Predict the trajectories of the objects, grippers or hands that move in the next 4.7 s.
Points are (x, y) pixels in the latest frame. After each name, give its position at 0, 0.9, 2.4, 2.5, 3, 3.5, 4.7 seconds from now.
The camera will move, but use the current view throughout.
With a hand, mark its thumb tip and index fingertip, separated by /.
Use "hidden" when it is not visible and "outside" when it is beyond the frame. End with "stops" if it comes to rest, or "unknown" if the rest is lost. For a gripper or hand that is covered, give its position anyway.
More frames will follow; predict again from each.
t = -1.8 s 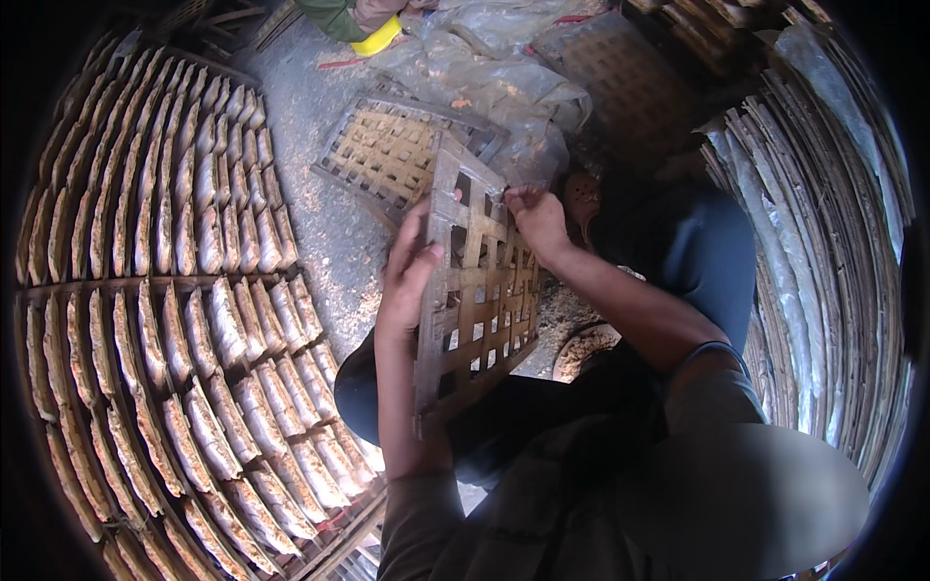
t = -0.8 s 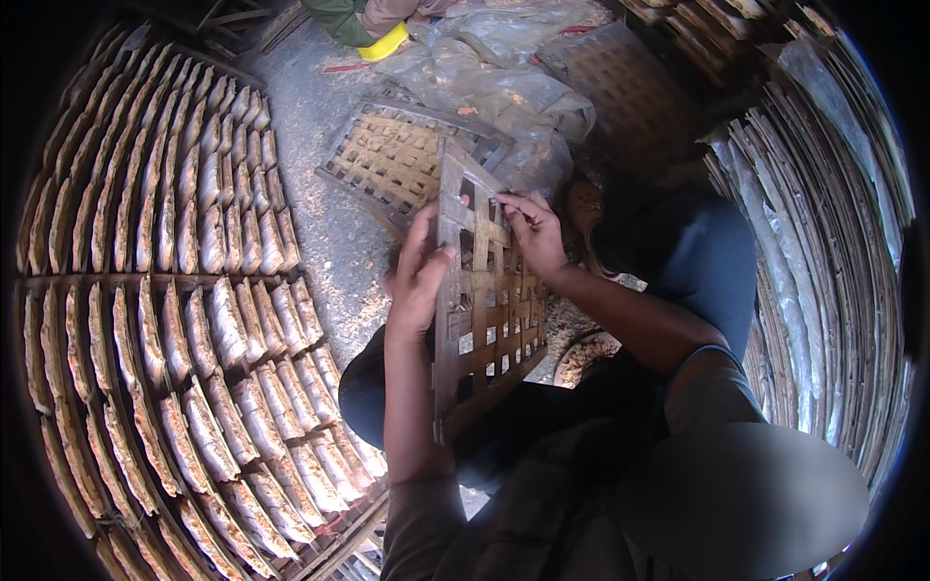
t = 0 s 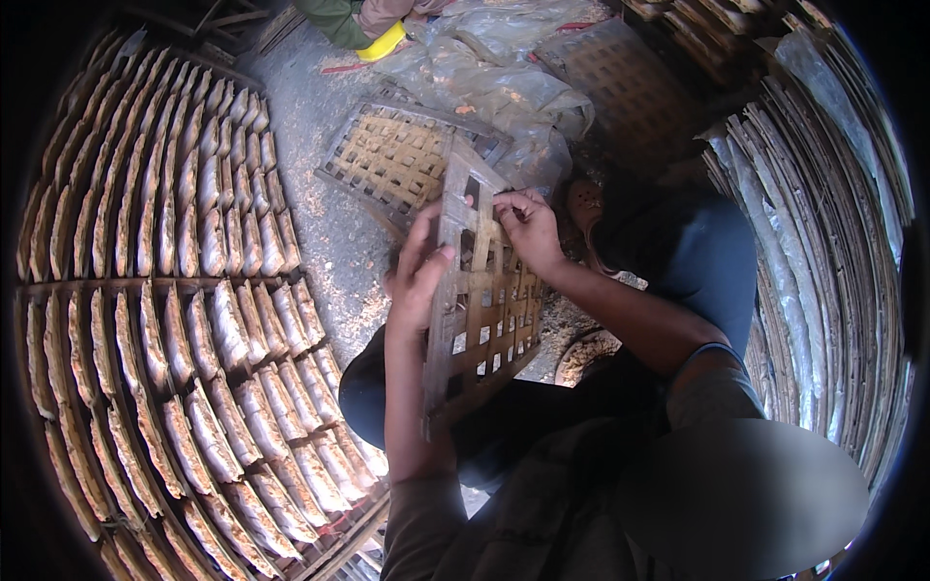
left hand: (450, 251)/(454, 199) (449, 274)/(454, 219) (444, 271)/(446, 215) (448, 270)/(448, 214) (440, 263)/(447, 210) (442, 263)/(449, 209) (434, 252)/(438, 203)
right hand: (502, 206)/(499, 201) (515, 214)/(492, 199) (498, 207)/(474, 189) (499, 207)/(475, 189) (496, 213)/(477, 181) (501, 205)/(480, 176) (507, 205)/(497, 186)

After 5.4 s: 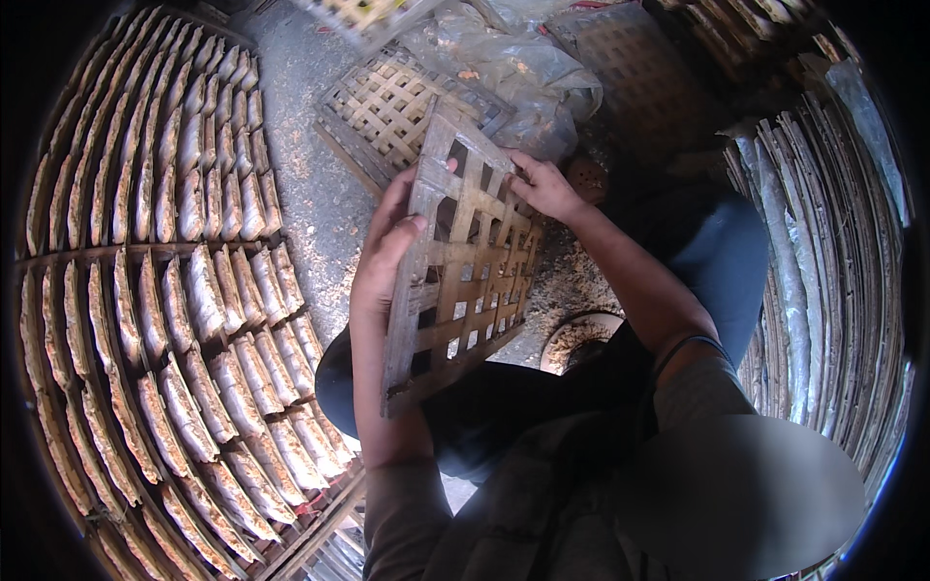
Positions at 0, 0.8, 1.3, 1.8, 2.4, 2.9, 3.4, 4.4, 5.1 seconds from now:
right hand: (509, 181)/(499, 151) (504, 184)/(503, 145) (510, 183)/(518, 181) (505, 182)/(518, 176) (518, 181)/(525, 181) (503, 187)/(518, 164) (500, 182)/(504, 166) (492, 184)/(504, 168) (515, 199)/(519, 181)

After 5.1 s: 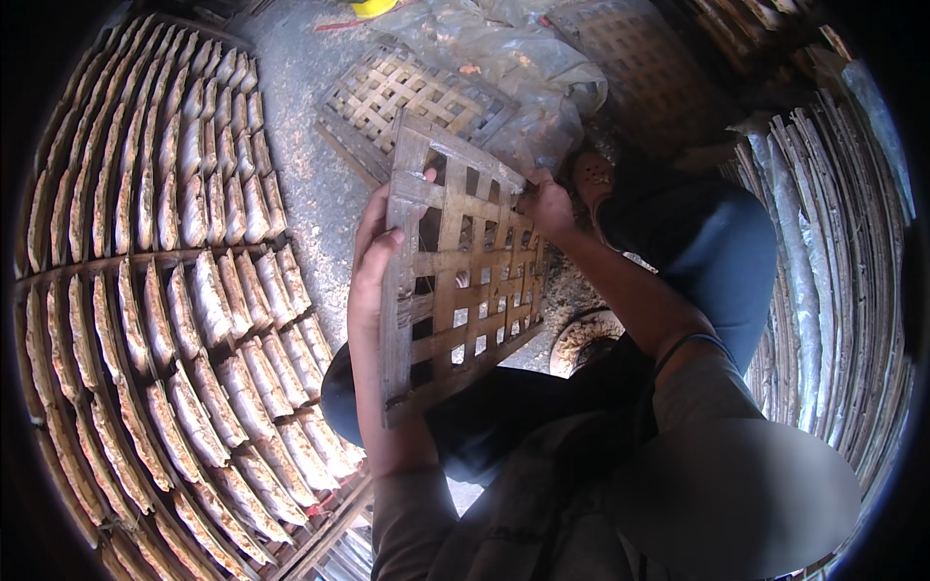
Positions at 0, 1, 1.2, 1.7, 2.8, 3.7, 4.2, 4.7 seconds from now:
left hand: (402, 236)/(412, 174) (398, 237)/(409, 175) (396, 233)/(407, 174) (409, 227)/(418, 164) (412, 228)/(423, 168) (412, 227)/(422, 165) (419, 226)/(425, 163) (410, 224)/(416, 163)
right hand: (523, 196)/(527, 177) (505, 186)/(507, 198) (505, 189)/(506, 198) (561, 205)/(562, 196) (519, 192)/(531, 189) (519, 194)/(532, 194) (521, 190)/(527, 189) (523, 173)/(517, 179)

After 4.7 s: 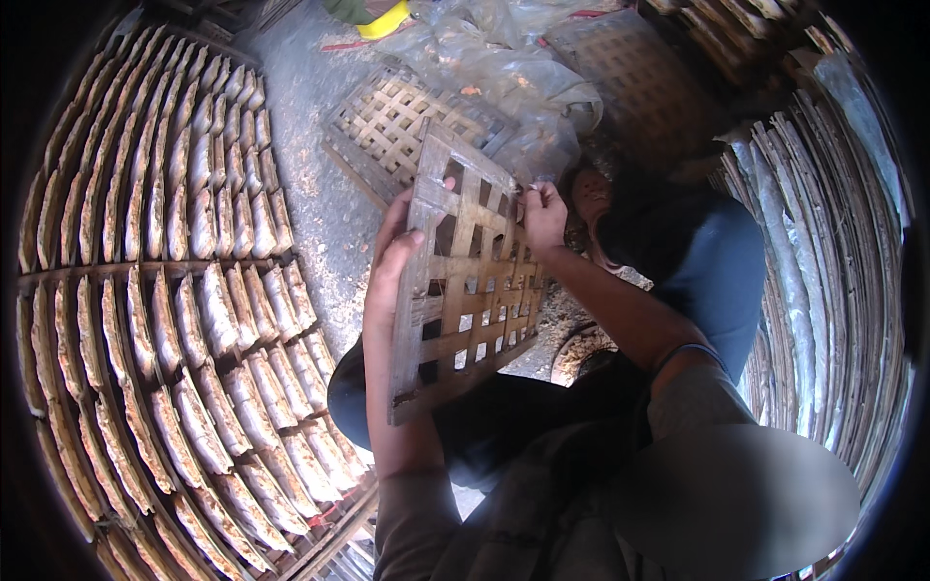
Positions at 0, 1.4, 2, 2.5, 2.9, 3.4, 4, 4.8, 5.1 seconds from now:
woven bamboo lattice tray: (469, 270) (473, 264) (483, 270) (489, 268) (485, 255) (483, 264) (477, 266) stops
left hand: (421, 232)/(426, 175) (404, 226)/(409, 174) (444, 236)/(458, 177) (450, 226)/(459, 169) (425, 214)/(431, 163) (428, 228)/(433, 170) (428, 225)/(438, 170) (425, 217)/(432, 166) (414, 219)/(424, 167)
right hand: (528, 187)/(522, 193) (545, 205)/(549, 193) (534, 207)/(542, 207) (535, 200)/(538, 202) (555, 192)/(551, 197) (506, 174)/(498, 167) (524, 186)/(523, 174) (513, 191)/(523, 182) (533, 182)/(536, 186)

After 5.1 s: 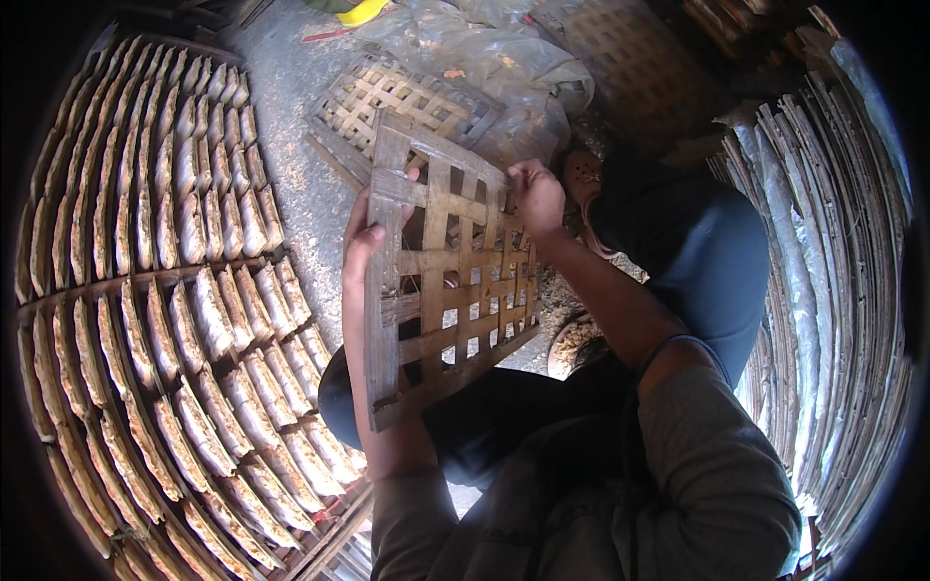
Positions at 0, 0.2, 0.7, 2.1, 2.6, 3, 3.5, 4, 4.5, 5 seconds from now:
left hand: (380, 228)/(391, 170) (376, 229)/(388, 171) (371, 231)/(378, 178) (337, 238)/(353, 198) (337, 241)/(351, 201) (335, 237)/(357, 198) (337, 236)/(359, 204) (338, 235)/(356, 200) stops
right hand: (513, 173)/(517, 177) (534, 191)/(538, 192) (467, 193)/(475, 156) (508, 203)/(511, 198) (515, 207)/(519, 203) (516, 206)/(521, 206) (511, 206)/(514, 201) (504, 206)/(509, 208) (505, 199)/(504, 200) (497, 204)/(499, 208)

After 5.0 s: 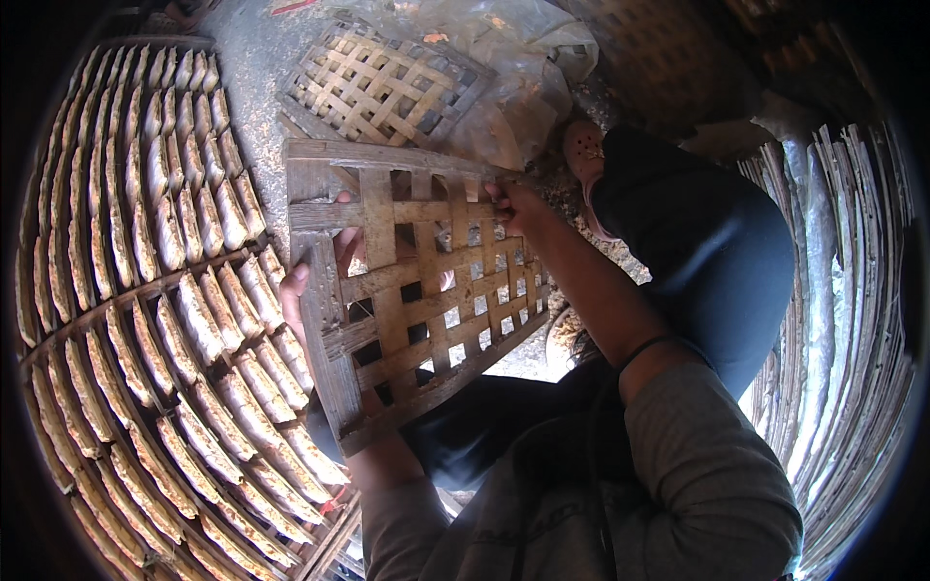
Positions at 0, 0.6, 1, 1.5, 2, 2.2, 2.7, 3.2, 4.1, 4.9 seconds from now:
left hand: (299, 263)/(319, 205) (297, 262)/(328, 202) (295, 267)/(318, 213) (291, 268)/(314, 214) (303, 250)/(332, 194) (303, 252)/(335, 191) (310, 256)/(343, 188) (292, 247)/(323, 189) (291, 250)/(309, 185) (290, 244)/(307, 182)
right hand: (488, 183)/(491, 187) (493, 174)/(492, 182) (505, 176)/(504, 183) (515, 190)/(528, 178) (499, 187)/(509, 180) (505, 184)/(511, 183) (513, 185)/(515, 182) (533, 183)/(530, 178) (509, 184)/(511, 184) (542, 196)/(548, 192)

